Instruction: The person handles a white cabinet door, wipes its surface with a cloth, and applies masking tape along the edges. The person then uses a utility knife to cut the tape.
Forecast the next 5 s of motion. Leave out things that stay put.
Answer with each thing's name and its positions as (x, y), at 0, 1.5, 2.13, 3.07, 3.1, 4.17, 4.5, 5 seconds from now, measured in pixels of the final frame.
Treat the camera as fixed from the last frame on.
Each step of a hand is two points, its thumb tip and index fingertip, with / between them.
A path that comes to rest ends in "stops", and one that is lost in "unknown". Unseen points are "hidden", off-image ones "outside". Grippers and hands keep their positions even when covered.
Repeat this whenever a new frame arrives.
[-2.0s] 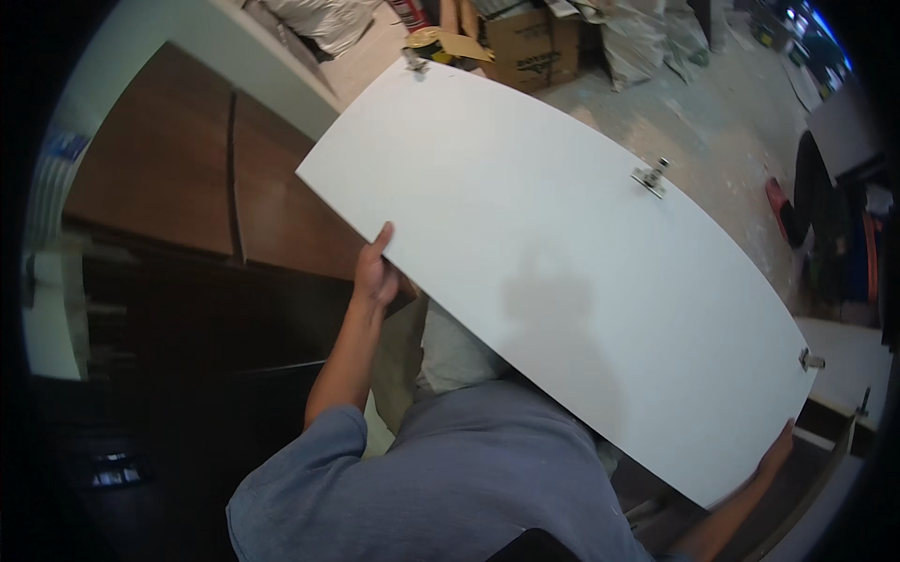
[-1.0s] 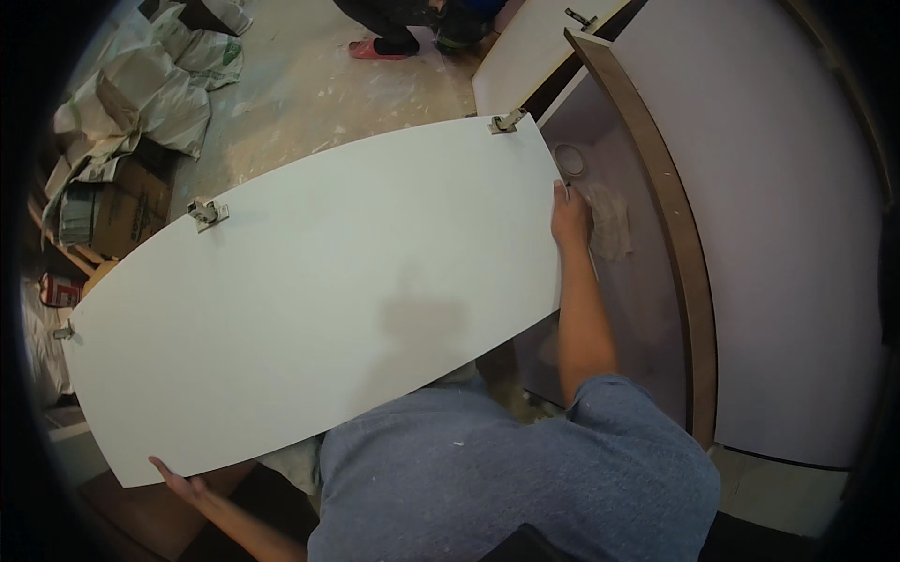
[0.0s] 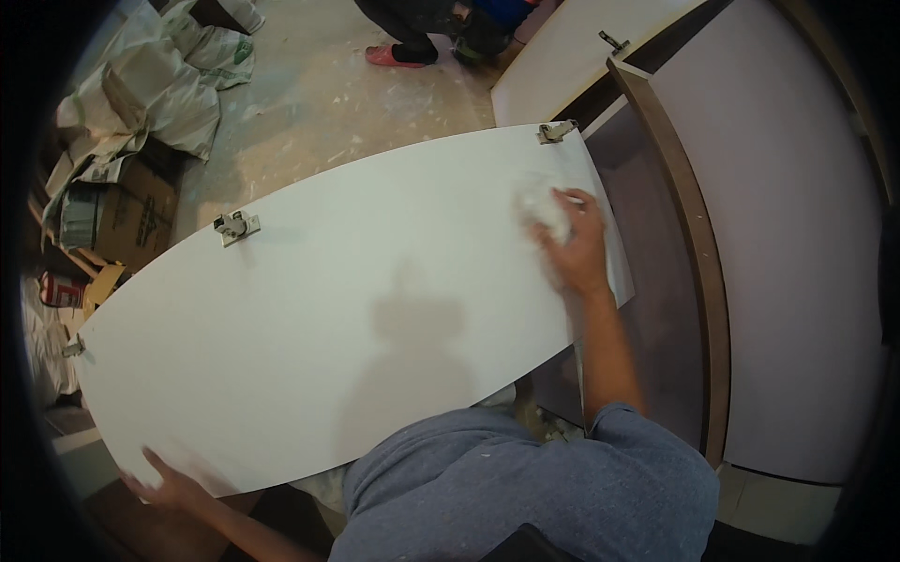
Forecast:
white cloth: (544, 208) (466, 188) (578, 160) (579, 201) (592, 198) (351, 231) (341, 433) (508, 295)
left hand: (137, 444)/(118, 459) (179, 222)/(179, 257) (181, 224)/(180, 254) (181, 226)/(177, 259) (181, 226)/(178, 259) (197, 218)/(196, 249) (200, 214)/(193, 238) (190, 210)/(187, 232)
right hand: (548, 227)/(566, 193) (420, 205)/(423, 156) (568, 142)/(573, 126) (548, 190)/(552, 163) (559, 190)/(564, 164) (294, 256)/(296, 199) (371, 487)/(318, 480) (488, 300)/(477, 262)

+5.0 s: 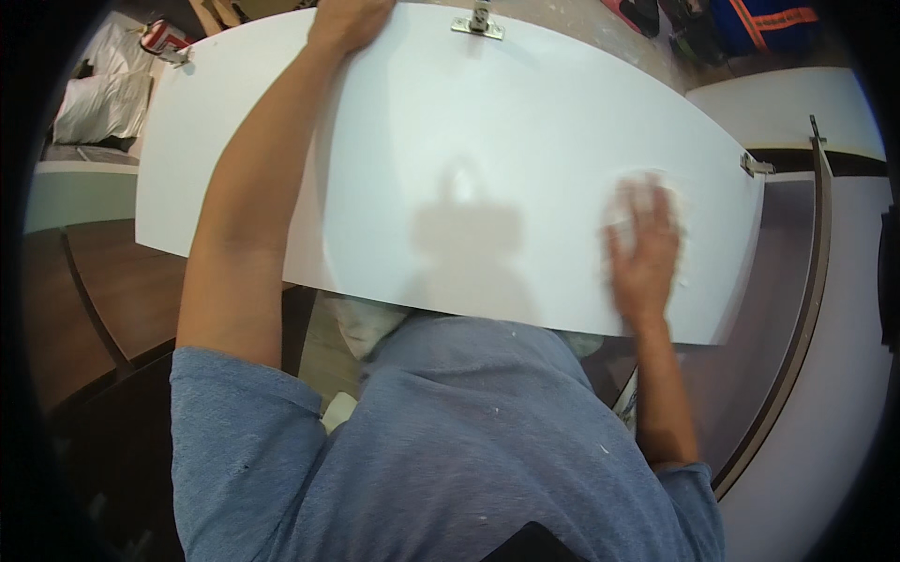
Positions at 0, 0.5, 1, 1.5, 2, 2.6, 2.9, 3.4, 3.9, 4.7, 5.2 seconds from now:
white cloth: (652, 232) (537, 159) (476, 147) (346, 41) (167, 179) (344, 69) (186, 114) (185, 84) (157, 226) (457, 206) (305, 75)
left hand: outside/(368, 6) outside (541, 200)/(520, 119) (383, 38)/(372, 9) (171, 139)/(157, 150) (369, 69)/(354, 30) (199, 84)/(183, 81) (179, 77)/(177, 67) (156, 213)/(144, 218) (485, 232)/(494, 180) (345, 57)/(324, 31)
right hand: (620, 231)/(636, 190) (540, 165)/(522, 132) (595, 122)/(592, 93) (586, 38)/(598, 62) (591, 40)/(603, 66) (589, 40)/(607, 70) (588, 37)/(611, 71) (593, 43)/(610, 74) (591, 36)/(603, 64) (585, 33)/(597, 49) (581, 37)/(593, 58)

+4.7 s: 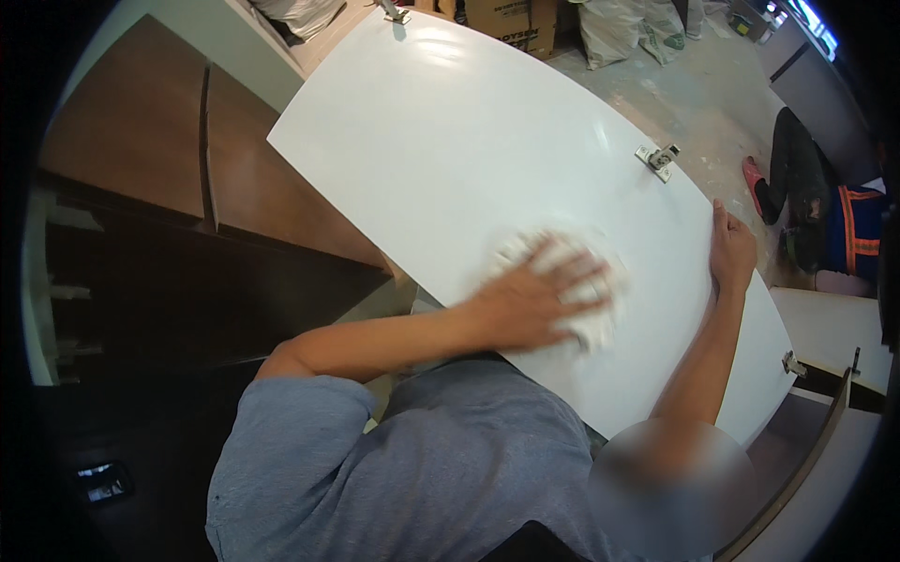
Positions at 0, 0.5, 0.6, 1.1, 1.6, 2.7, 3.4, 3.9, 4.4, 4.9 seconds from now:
white cloth: (560, 288) (501, 107) (574, 184) (565, 238) (549, 78) (561, 78) (580, 67) (573, 50) (572, 54) (567, 30)
left hand: (568, 320)/(598, 285) (539, 116)/(533, 82) (596, 210)/(612, 170) (553, 271)/(587, 234) (572, 87)/(563, 70) (598, 81)/(569, 76) (620, 71)/(596, 70) (606, 50)/(587, 51) (609, 55)/(590, 55) (600, 31)/(582, 30)
right hand: (720, 203)/(721, 219) (716, 205)/(715, 225) (716, 205)/(715, 226) (699, 177)/(702, 201) (705, 183)/(705, 210) (710, 179)/(706, 195) (729, 184)/(726, 208) (710, 146)/(709, 166) (722, 155)/(721, 175) (720, 138)/(722, 164)

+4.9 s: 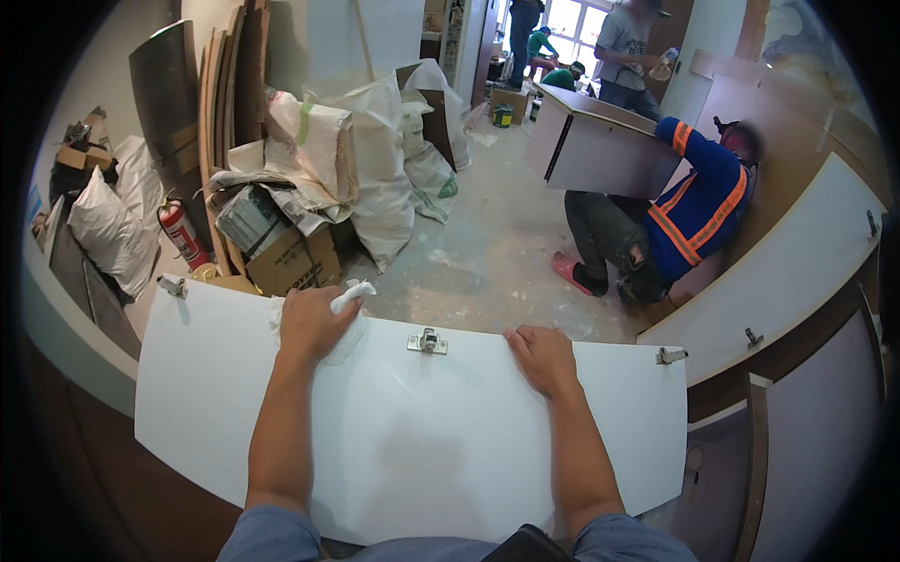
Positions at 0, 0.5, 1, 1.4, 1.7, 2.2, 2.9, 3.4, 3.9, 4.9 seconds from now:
white cloth: (330, 316) (344, 286) (359, 299) (378, 306) (349, 389) (213, 324) (204, 278) (209, 266) (193, 315) (183, 445)
left hand: (359, 303)/(344, 304) (374, 273)/(358, 274) (390, 283)/(375, 284) (414, 336)/(407, 301) (371, 417)/(371, 379) (228, 317)/(208, 299) (204, 275)/(198, 266) (210, 255)/(216, 260) (192, 291)/(198, 296) (158, 435)/(172, 425)
right hand: (511, 332)/(525, 347) (493, 304)/(504, 316) (520, 309)/(530, 321) (530, 317)/(536, 324) (524, 319)/(526, 321) (479, 318)/(485, 313) (483, 319)/(489, 313) stops

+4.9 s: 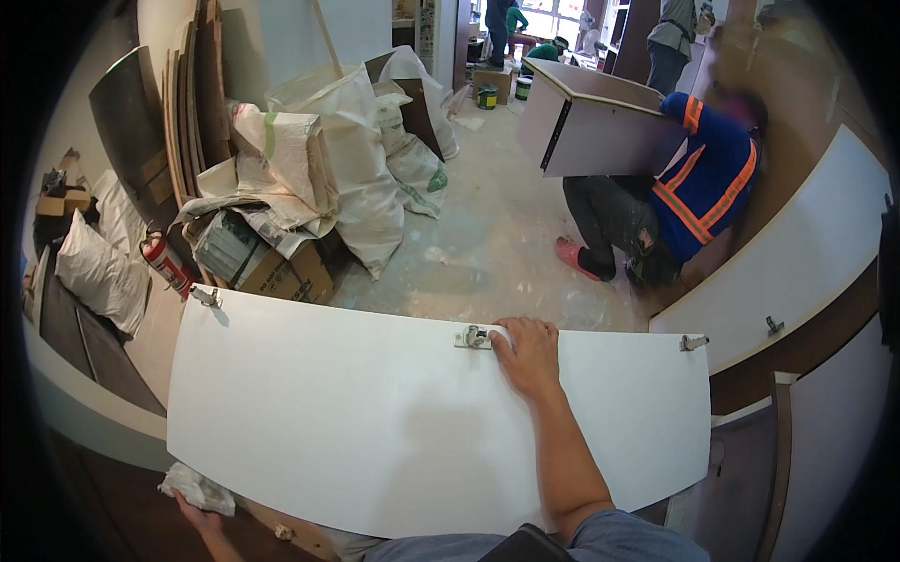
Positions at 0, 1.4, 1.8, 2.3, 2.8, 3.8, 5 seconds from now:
white cloth: (198, 489) (411, 414) (409, 418) (466, 403) (534, 371) (621, 489) (687, 533)
roll of masking tape: (716, 456) (716, 456) (716, 456) (716, 456) (716, 456) (716, 456) (731, 439)
left hand: (173, 484)/(184, 470) (406, 366)/(409, 338) (370, 294)/(347, 311) (352, 289)/(328, 315) (363, 288)/(337, 309) (342, 279)/(325, 292) (314, 309)/(315, 301)
right hand: (494, 336)/(500, 328) (447, 386)/(451, 366) (389, 430)/(409, 390) (468, 412)/(460, 378) (516, 368)/(540, 333) (634, 484)/(644, 464) (726, 448)/(730, 444)

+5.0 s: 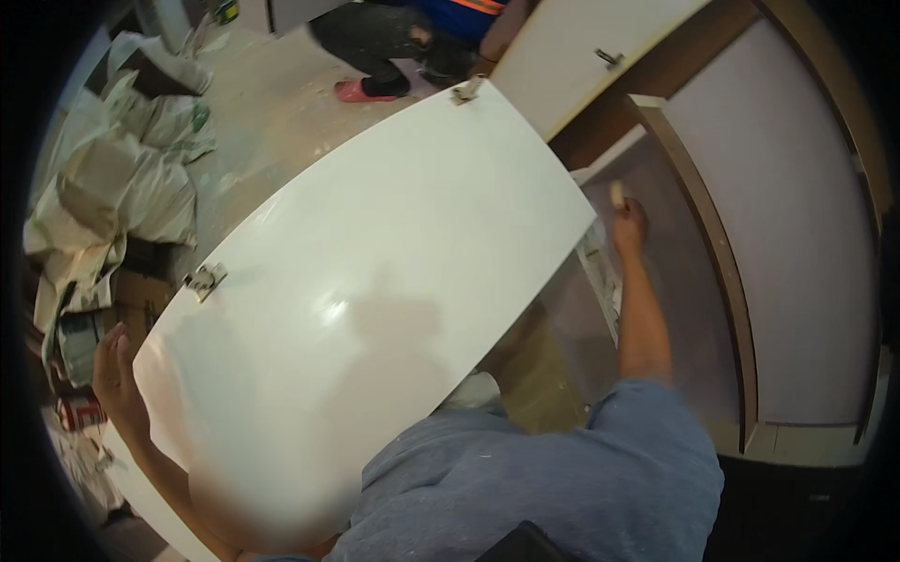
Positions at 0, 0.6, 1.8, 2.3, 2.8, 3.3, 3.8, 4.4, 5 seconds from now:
white cabinet door with hinges: (323, 330) (323, 330) (323, 330) (321, 313) (335, 321) (316, 306) (339, 314) (266, 389) (239, 391)
roll of masking tape: (619, 195) (219, 334) (242, 287) (234, 299) (234, 301) (216, 290) (291, 231) (197, 382) (190, 343)
left hand: (122, 339)/(122, 330) (265, 377)/(231, 340) (221, 367)/(182, 341) (147, 508)/(148, 510) (197, 544)/(209, 541) (216, 558)/outside (220, 542)/(239, 545) (218, 511)/(193, 516) (200, 451)/(196, 431)
right hand: (616, 206)/(620, 201) (261, 362)/(246, 350) (267, 325)/(262, 309) (262, 329)/(249, 317) (256, 321)/(248, 312) (234, 307)/(229, 299) (308, 245)/(301, 238) (216, 394)/(207, 386) (199, 337)/(189, 339)

